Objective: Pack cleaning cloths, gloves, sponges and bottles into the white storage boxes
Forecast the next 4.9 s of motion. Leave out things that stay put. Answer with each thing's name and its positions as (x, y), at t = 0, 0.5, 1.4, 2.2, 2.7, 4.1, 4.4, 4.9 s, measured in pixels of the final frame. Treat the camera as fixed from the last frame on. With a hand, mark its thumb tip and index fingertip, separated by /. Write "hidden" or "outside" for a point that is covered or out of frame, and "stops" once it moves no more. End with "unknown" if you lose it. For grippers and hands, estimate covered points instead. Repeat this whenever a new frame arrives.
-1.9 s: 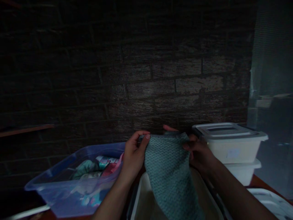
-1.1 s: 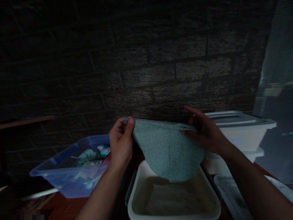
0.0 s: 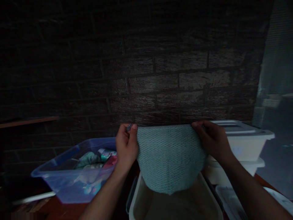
teal textured cleaning cloth: (170, 156) (171, 159) (169, 157) (171, 156) (168, 158) (172, 150) (171, 161) (175, 144)
left hand: (137, 126)/(136, 130) (138, 125)/(139, 127) (134, 125)/(138, 131) (136, 126)/(139, 131) (141, 128)/(144, 132) (146, 129)/(147, 130) (142, 127)/(145, 127) (143, 127)/(145, 128)
right hand: (193, 125)/(193, 129) (193, 124)/(193, 130) (197, 122)/(196, 130) (200, 120)/(200, 133) (186, 133)/(186, 129) (198, 121)/(196, 133) (199, 118)/(193, 129) (201, 118)/(197, 128)

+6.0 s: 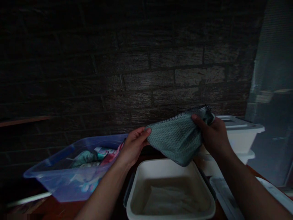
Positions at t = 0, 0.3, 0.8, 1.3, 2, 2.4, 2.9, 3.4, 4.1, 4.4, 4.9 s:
teal textured cleaning cloth: (178, 136) (177, 135) (173, 130) (151, 173) (173, 152) (172, 147) (170, 149) (167, 144) (169, 155) (170, 155) (176, 166)
left hand: (151, 130)/(154, 134) (151, 129)/(149, 136) (140, 124)/(144, 126) (159, 143)/(159, 131) (145, 129)/(146, 126) (142, 126)/(143, 131) (139, 125)/(140, 133) (135, 123)/(138, 129) (147, 131)/(148, 131) (152, 133)/(152, 139) (170, 146)/(165, 144)
right hand: (194, 117)/(194, 119) (195, 116)/(194, 118) (189, 129)/(187, 112) (170, 150)/(166, 126) (190, 126)/(188, 130) (196, 117)/(194, 125) (197, 120)/(196, 125) (196, 117)/(195, 123) (189, 123)/(190, 126) (184, 127)/(190, 131) (177, 137)/(171, 136)

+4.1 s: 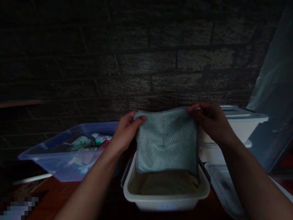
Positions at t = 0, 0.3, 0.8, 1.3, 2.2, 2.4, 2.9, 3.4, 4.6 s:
teal textured cleaning cloth: (167, 141) (167, 141) (174, 152) (172, 144) (166, 167) (164, 171) (164, 175) (163, 180) (164, 176)
left hand: (144, 116)/(145, 118) (149, 119)/(149, 125) (167, 133)/(163, 131) (172, 148)/(171, 133) (166, 165)/(166, 156) (166, 166)/(168, 156) (159, 174)/(163, 164) (150, 185)/(166, 181) (156, 183)/(157, 180)
right hand: (189, 109)/(190, 113) (184, 113)/(190, 118) (176, 123)/(170, 122) (178, 116)/(180, 123) (180, 152)/(175, 153) (180, 161)/(175, 157) (177, 172)/(172, 160) (177, 185)/(169, 174) (172, 175)/(169, 170)

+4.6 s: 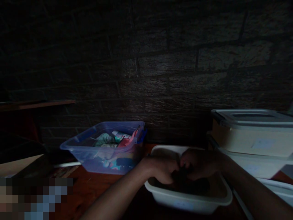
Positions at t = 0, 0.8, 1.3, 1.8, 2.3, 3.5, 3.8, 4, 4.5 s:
left hand: (173, 188)/(174, 185) (180, 178)/(176, 183) unknown
right hand: (192, 182)/(187, 176) (194, 188)/(182, 173) (191, 187)/(182, 172) (190, 184)/(181, 168) (188, 183)/(181, 169) (189, 184)/(185, 173) (188, 160)/(183, 154) (190, 146)/(188, 147) (187, 152)/(187, 152)

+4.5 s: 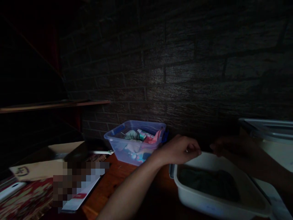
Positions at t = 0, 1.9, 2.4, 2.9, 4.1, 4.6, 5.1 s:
clear bottle with blue cap and label: (139, 156) (139, 156) (139, 156) (139, 156) (138, 154) (139, 152) (136, 142)
left hand: (200, 154)/(202, 154) (143, 142)/(143, 140) (144, 144)/(144, 141) (144, 148)/(146, 148) (144, 147)/(145, 146) (144, 143)/(143, 143) unknown
right hand: (216, 153)/(214, 154) (144, 148)/(148, 145) (144, 146)/(149, 142) (145, 148)/(149, 144) (145, 153)/(148, 149) (144, 147)/(147, 144) (141, 135)/(146, 134)

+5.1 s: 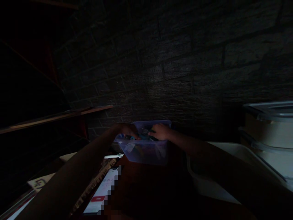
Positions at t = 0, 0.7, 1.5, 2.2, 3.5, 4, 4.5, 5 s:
clear bottle with blue cap and label: (145, 142) (138, 129) (169, 118) (226, 140) (221, 141) (220, 140) (221, 144) (217, 144)
yellow and green sponge: (151, 133) (154, 125) hidden hidden hidden hidden hidden hidden
right hand: (148, 134)/(153, 132) (153, 129)/(154, 125) (184, 109)/(177, 114) (231, 111)/(220, 107) (234, 152)/(216, 130) (227, 135)/(214, 120) (226, 131)/(214, 119) (223, 126)/(211, 119)

